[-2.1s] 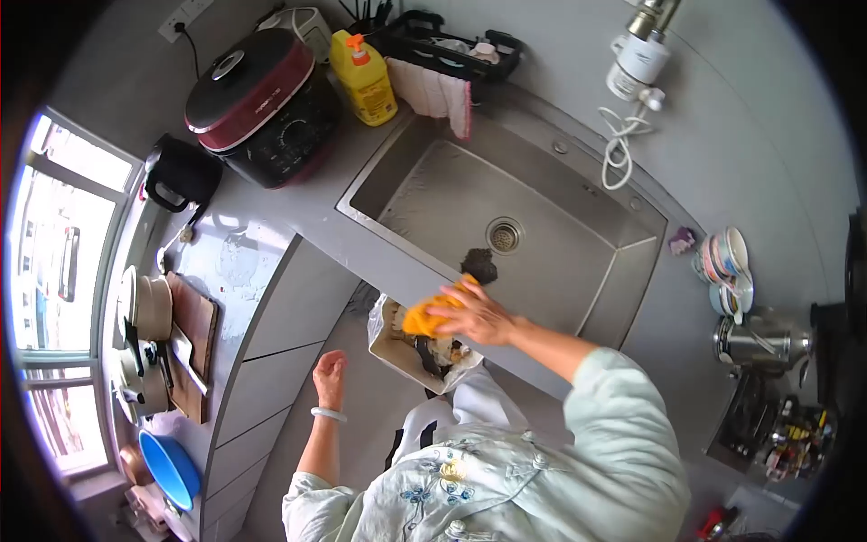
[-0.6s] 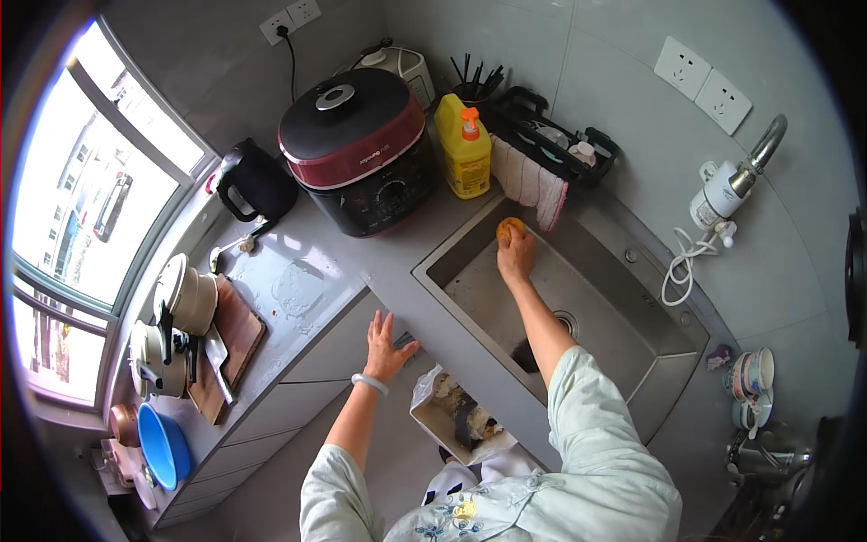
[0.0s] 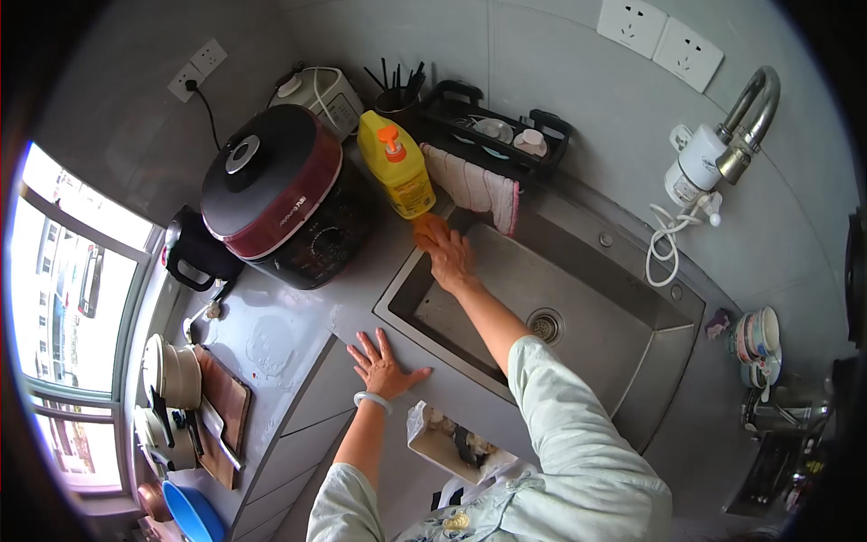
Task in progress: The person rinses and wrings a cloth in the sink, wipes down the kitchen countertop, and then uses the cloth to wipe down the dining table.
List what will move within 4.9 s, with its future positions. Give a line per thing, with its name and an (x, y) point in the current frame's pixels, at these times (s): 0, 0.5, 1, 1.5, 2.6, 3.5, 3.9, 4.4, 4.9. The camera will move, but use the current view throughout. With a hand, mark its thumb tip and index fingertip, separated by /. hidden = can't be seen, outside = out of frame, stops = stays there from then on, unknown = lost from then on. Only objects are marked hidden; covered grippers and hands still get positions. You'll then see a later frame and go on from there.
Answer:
orange cloth: (428, 229) (607, 304) (681, 301) (659, 266) (518, 205) (462, 335) (600, 355) (700, 269) (647, 271)
right hand: (433, 256)/(419, 241) (624, 304)/(623, 289) (693, 306)/(698, 295) (660, 286)/(672, 266) (483, 187)/(481, 172) (475, 332)/(461, 330) (614, 364)/(608, 345) (717, 282)/(731, 240) (663, 286)/(671, 252)

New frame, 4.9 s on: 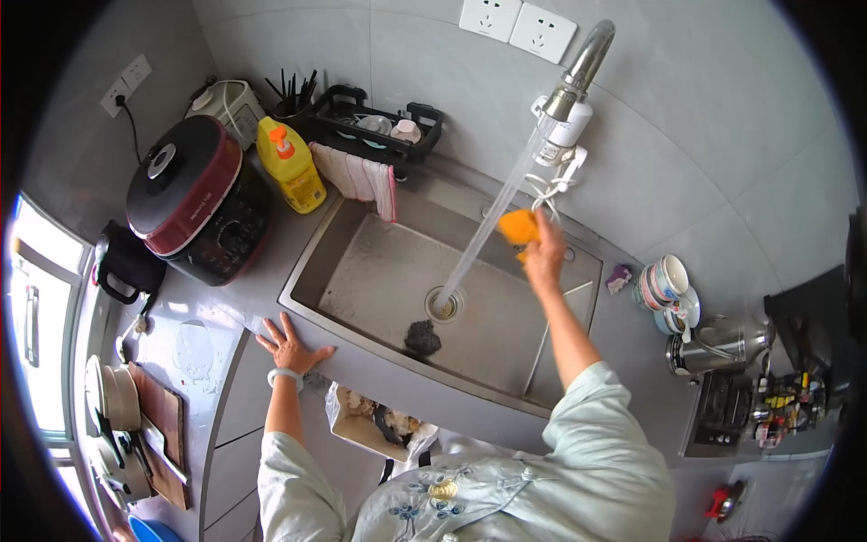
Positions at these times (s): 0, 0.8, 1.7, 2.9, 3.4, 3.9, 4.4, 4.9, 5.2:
orange cloth: (519, 229) (444, 300) (441, 298) (447, 290) (474, 262) (471, 296) (519, 335) (500, 321) (489, 312)
right hand: (539, 241)/(540, 208) (460, 277)/(450, 276) (458, 286)/(451, 280) (456, 279)/(450, 276) (584, 191)/(574, 180) (495, 278)/(468, 276) (492, 331)/(498, 323) (491, 313)/(495, 311) (488, 323)/(485, 316)

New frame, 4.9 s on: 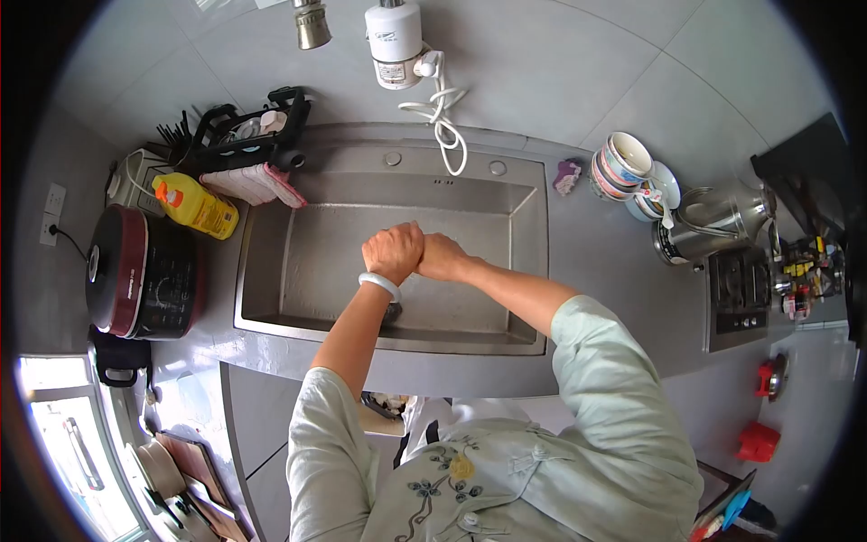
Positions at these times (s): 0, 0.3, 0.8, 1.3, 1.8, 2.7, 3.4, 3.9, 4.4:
orange cloth: (422, 271) (409, 266) (496, 220) (351, 183) (394, 192) (327, 174) (258, 245) (219, 296) (234, 349)
left hand: (415, 227)/(400, 243) (384, 250)/(389, 258) (259, 315)/(241, 307) (263, 316)/(239, 309) unknown
right hand: (414, 264)/(419, 261) (405, 279)/(406, 270) (503, 210)/(507, 205) (350, 182)/(358, 172) (397, 187)/(403, 177) (318, 186)/(324, 172) (262, 208)/(255, 193) (230, 306)/(217, 295) (242, 375)/(234, 371)

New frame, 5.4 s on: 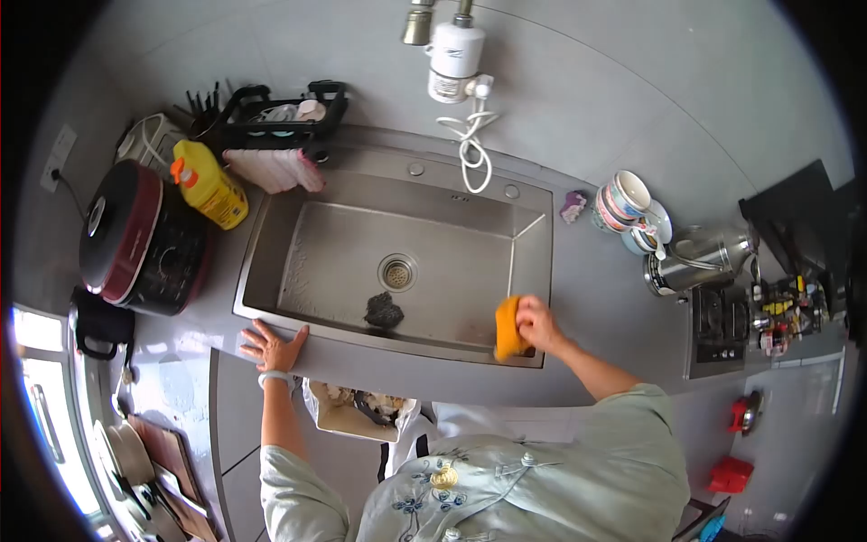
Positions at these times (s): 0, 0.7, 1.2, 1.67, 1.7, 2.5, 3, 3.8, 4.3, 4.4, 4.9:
orange cloth: (511, 328) (605, 284) (629, 271) (566, 347) (567, 349) (512, 370) (374, 372) (311, 294) (471, 215) (408, 203) (303, 208)
right hand: (522, 325)/(519, 325) (619, 277)/(616, 269) (618, 258)/(630, 259) (561, 352)/(560, 349) (560, 359)/(559, 357) (500, 383)/(501, 366) (376, 394)/(354, 386) (330, 288)/(317, 278) (460, 213)/(475, 202) (400, 205)/(407, 193) (313, 199)/(316, 190)

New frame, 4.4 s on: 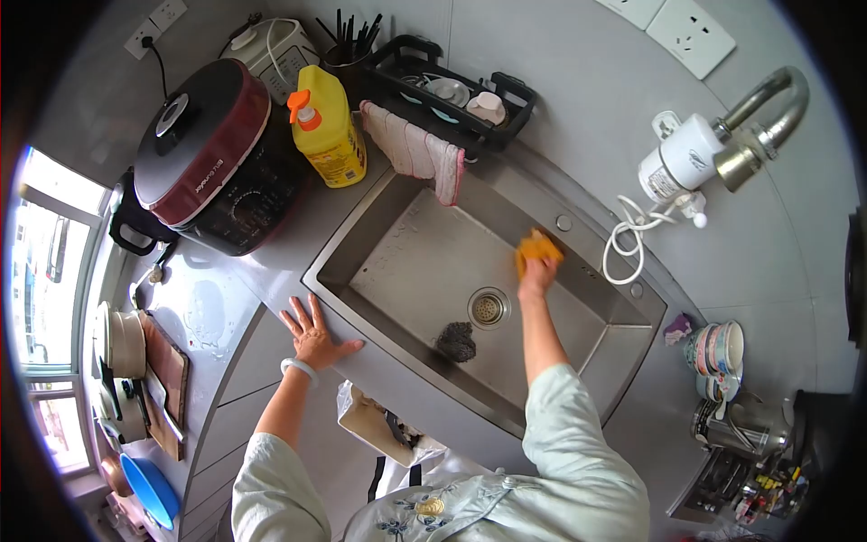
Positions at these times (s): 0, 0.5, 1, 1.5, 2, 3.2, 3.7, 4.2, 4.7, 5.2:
orange cloth: (538, 252) (426, 200) (364, 233) (412, 218) (354, 280) (536, 416) (567, 328) (565, 397) (601, 377) (522, 384)
steel wool scrubber: (455, 341) (455, 341) (455, 341) (455, 341) (455, 341) (455, 341) (569, 301) (553, 372) (483, 307) (483, 307)
right hand: (530, 250)/(542, 241) (440, 196)/(448, 188) (361, 231)/(364, 230) (402, 224)/(401, 215) (349, 279)/(350, 276) (531, 418)/(525, 413) (567, 334)/(561, 330) (563, 417)/(561, 411) (588, 413)/(587, 405) (518, 369)/(513, 371)

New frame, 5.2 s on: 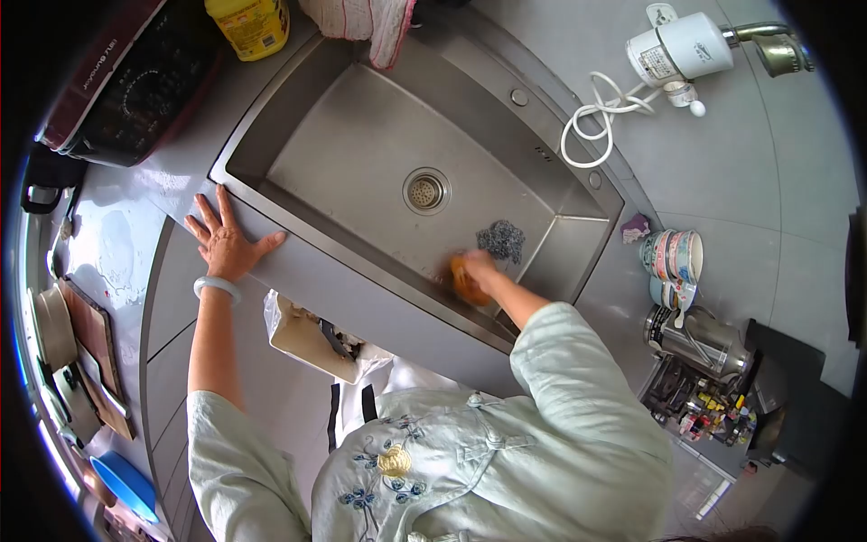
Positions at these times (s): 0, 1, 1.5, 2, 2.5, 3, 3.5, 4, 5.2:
orange cloth: (467, 278) (509, 225) (508, 184) (372, 97) (295, 173) (481, 273) (470, 232) (516, 204) (509, 242)
right hand: (462, 261)/(457, 264) (528, 216)/(532, 206) (493, 184)/(503, 172) (361, 110)/(368, 82) (301, 202)/(281, 188) (480, 296)/(469, 294) (472, 251)/(461, 246) (516, 221)/(515, 204) (507, 242)/(519, 232)

